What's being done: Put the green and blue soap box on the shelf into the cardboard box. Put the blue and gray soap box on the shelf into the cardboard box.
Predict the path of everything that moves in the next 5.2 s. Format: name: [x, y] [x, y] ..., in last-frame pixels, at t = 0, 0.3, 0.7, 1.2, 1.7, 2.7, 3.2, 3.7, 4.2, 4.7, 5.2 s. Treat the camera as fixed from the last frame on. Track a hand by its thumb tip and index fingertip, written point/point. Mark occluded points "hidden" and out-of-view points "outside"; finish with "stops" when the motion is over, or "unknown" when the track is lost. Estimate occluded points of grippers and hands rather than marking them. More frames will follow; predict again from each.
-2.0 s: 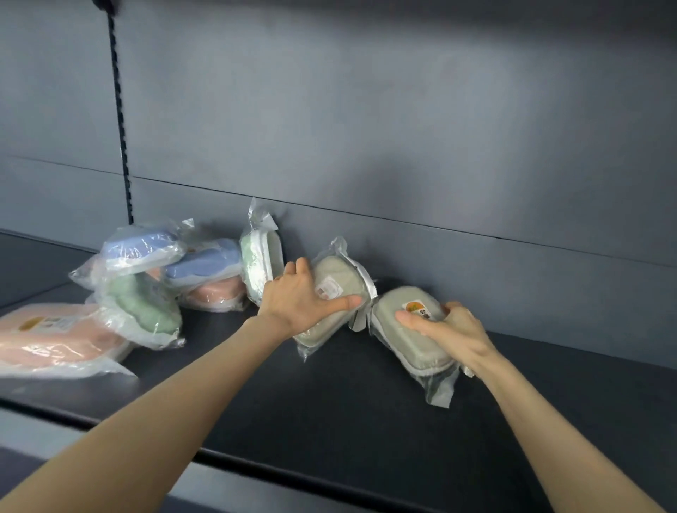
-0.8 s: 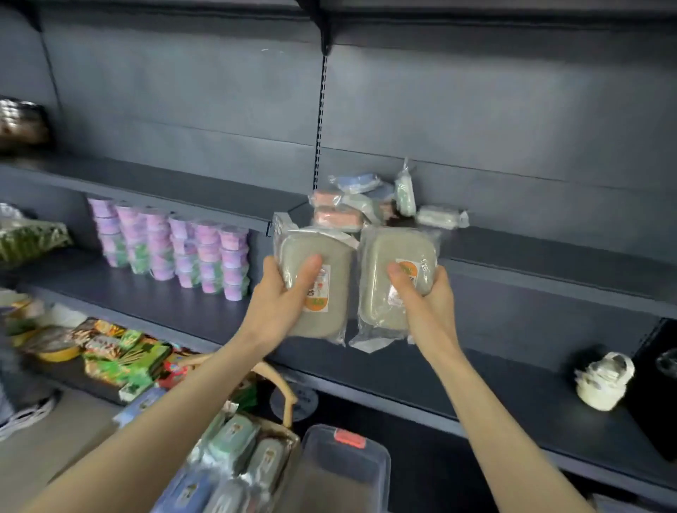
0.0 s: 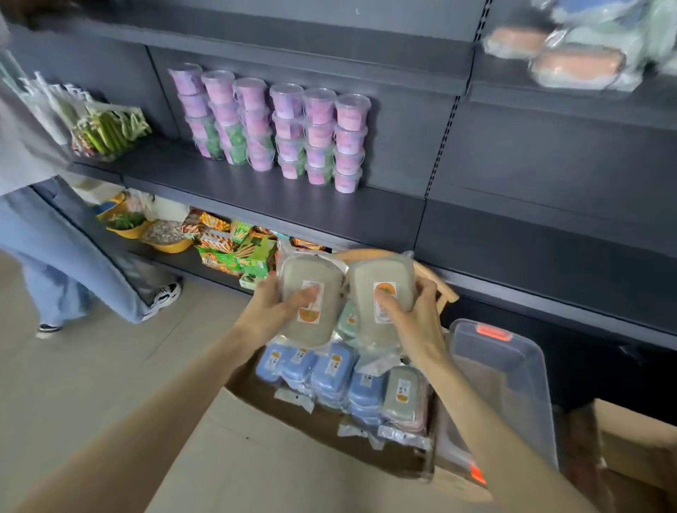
gray soap box in plastic wrap: [310, 299] [274, 296] [266, 320] [268, 334] [265, 337] hidden hidden hidden hidden hidden hidden
gray soap box in plastic wrap: [381, 301] [329, 308] [302, 332] [296, 343] [294, 346] hidden hidden hidden hidden hidden hidden
blue soap box in plastic wrap: [587, 6] [587, 6] [587, 6] [587, 6] [587, 6] [587, 6] [587, 6] [587, 6] [587, 6] outside outside
green soap box in plastic wrap: [662, 26] [662, 26] [662, 26] [662, 26] [662, 26] [662, 26] [662, 26] [662, 26] [662, 26] [660, 20] outside
left hand: [317, 290]/[313, 292] [281, 290]/[265, 290] [274, 316]/[257, 315] [275, 333]/[262, 325] [268, 335]/[264, 333] [513, 210]/[539, 157] outside outside outside outside outside
right hand: [375, 290]/[404, 279] [321, 295]/[343, 294] [301, 322]/[314, 333] [296, 333]/[315, 336] [294, 344]/[312, 337] [594, 235]/[627, 196] outside outside outside [657, 18]/[672, 8] outside

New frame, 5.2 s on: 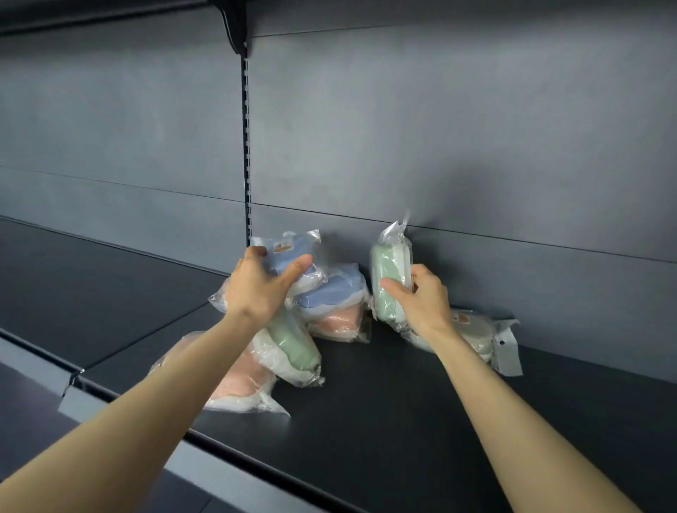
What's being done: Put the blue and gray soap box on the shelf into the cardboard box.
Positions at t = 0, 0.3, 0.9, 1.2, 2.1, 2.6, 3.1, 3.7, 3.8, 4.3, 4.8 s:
blue soap box in plastic wrap: [288, 261] [316, 240] [81, 423] hidden hidden outside outside outside outside outside outside
green soap box in plastic wrap: [391, 279] [403, 259] [265, 491] hidden hidden outside outside outside outside outside outside
left hand: [308, 255]/[264, 246] [335, 253]/[296, 218] outside/[125, 349] unknown
right hand: [383, 278]/[394, 278] [406, 255]/[410, 252] [230, 482]/[352, 381] unknown

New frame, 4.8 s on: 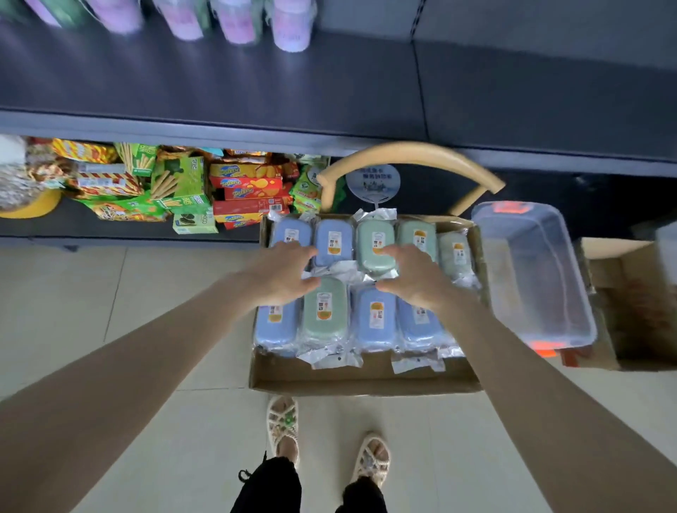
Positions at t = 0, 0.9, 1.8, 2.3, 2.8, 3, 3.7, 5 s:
right hand: [379, 281]/[381, 249] outside outside outside outside outside outside outside

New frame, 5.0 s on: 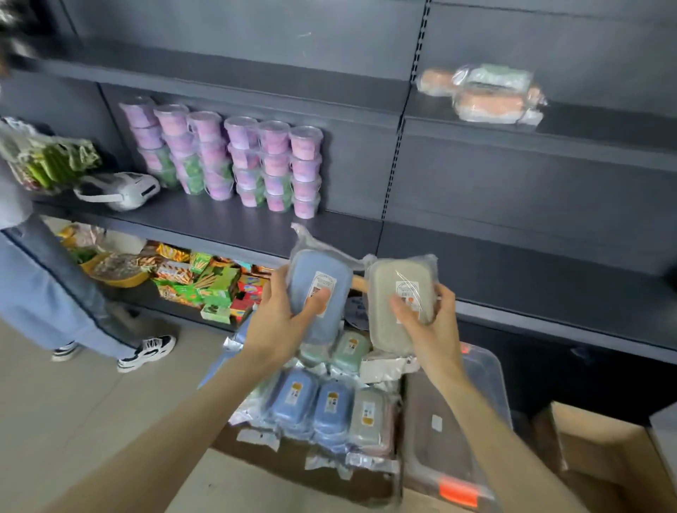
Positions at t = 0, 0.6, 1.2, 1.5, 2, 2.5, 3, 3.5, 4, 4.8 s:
blue soap box in plastic wrap: [318, 294] [286, 364] [296, 379] [295, 382] stops
gray soap box in plastic wrap: [401, 305] [329, 365] [331, 384] stops
pink soap box in plastic wrap: [490, 106] [490, 106] [490, 106] [490, 106] [490, 106] [490, 106] [490, 106] [490, 106] [491, 105] [495, 86]
green soap box in plastic wrap: [499, 78] [499, 78] [499, 78] [499, 78] [499, 78] [499, 78] [499, 78] [499, 78] [496, 83] [528, 67]
left hand: [329, 284]/[293, 262] [294, 345]/[274, 339] [300, 367]/[287, 355] [300, 370]/[291, 360] [301, 338]/[299, 328] [415, 258]/[419, 227] [566, 125]/[555, 86] [526, 89]/[501, 77] [509, 91]/[470, 89] [517, 76]/[468, 77]
right hand: [391, 302]/[420, 280] [319, 357]/[343, 356] [325, 372]/[350, 379] [323, 377]/[347, 382] [343, 362]/[355, 356] [474, 270]/[488, 249] [640, 145]/[649, 121] [573, 102]/[578, 88] [516, 64]/[521, 71] [532, 79]/[542, 75]

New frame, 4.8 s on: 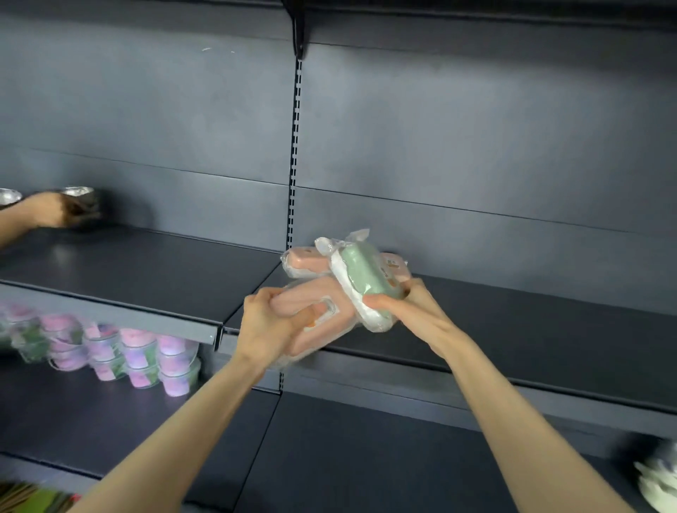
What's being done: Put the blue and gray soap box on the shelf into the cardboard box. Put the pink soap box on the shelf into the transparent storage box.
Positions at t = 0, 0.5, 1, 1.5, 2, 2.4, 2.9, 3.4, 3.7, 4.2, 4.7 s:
pink soap box in plastic wrap: [312, 314] [214, 512] outside outside outside outside outside stops
green soap box in plastic wrap: [365, 279] [341, 463] outside outside outside outside outside stops
left hand: [333, 308]/[291, 291] [198, 498]/[166, 473] outside outside outside outside outside outside outside [472, 380]/[449, 323] [376, 283]/[359, 264]
right hand: [363, 301]/[381, 289] outside/[353, 449] outside outside outside outside outside outside outside [542, 386]/[534, 330] [425, 281]/[424, 264]

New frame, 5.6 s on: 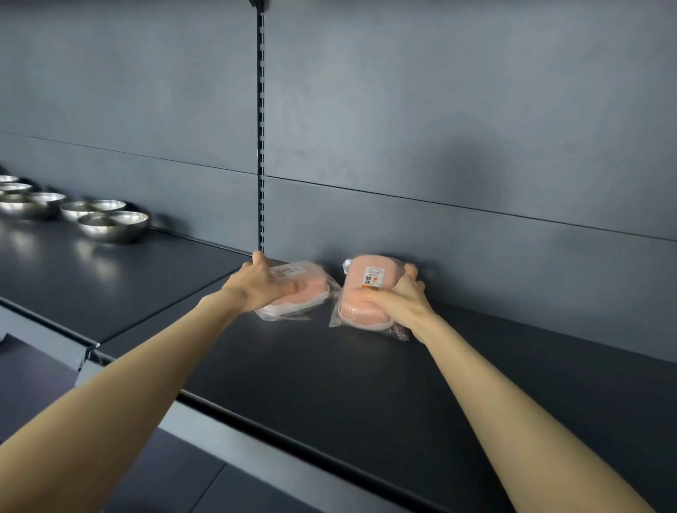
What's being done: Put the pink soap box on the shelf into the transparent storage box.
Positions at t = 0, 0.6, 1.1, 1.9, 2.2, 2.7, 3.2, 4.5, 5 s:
pink soap box in plastic wrap: [295, 288] [236, 340] hidden outside outside outside outside outside outside
pink soap box in plastic wrap: [370, 291] [365, 358] hidden outside outside outside outside stops
left hand: [306, 282]/[266, 267] [252, 357]/[211, 309] unknown
right hand: [351, 293]/[403, 265] [329, 379]/[401, 313] unknown

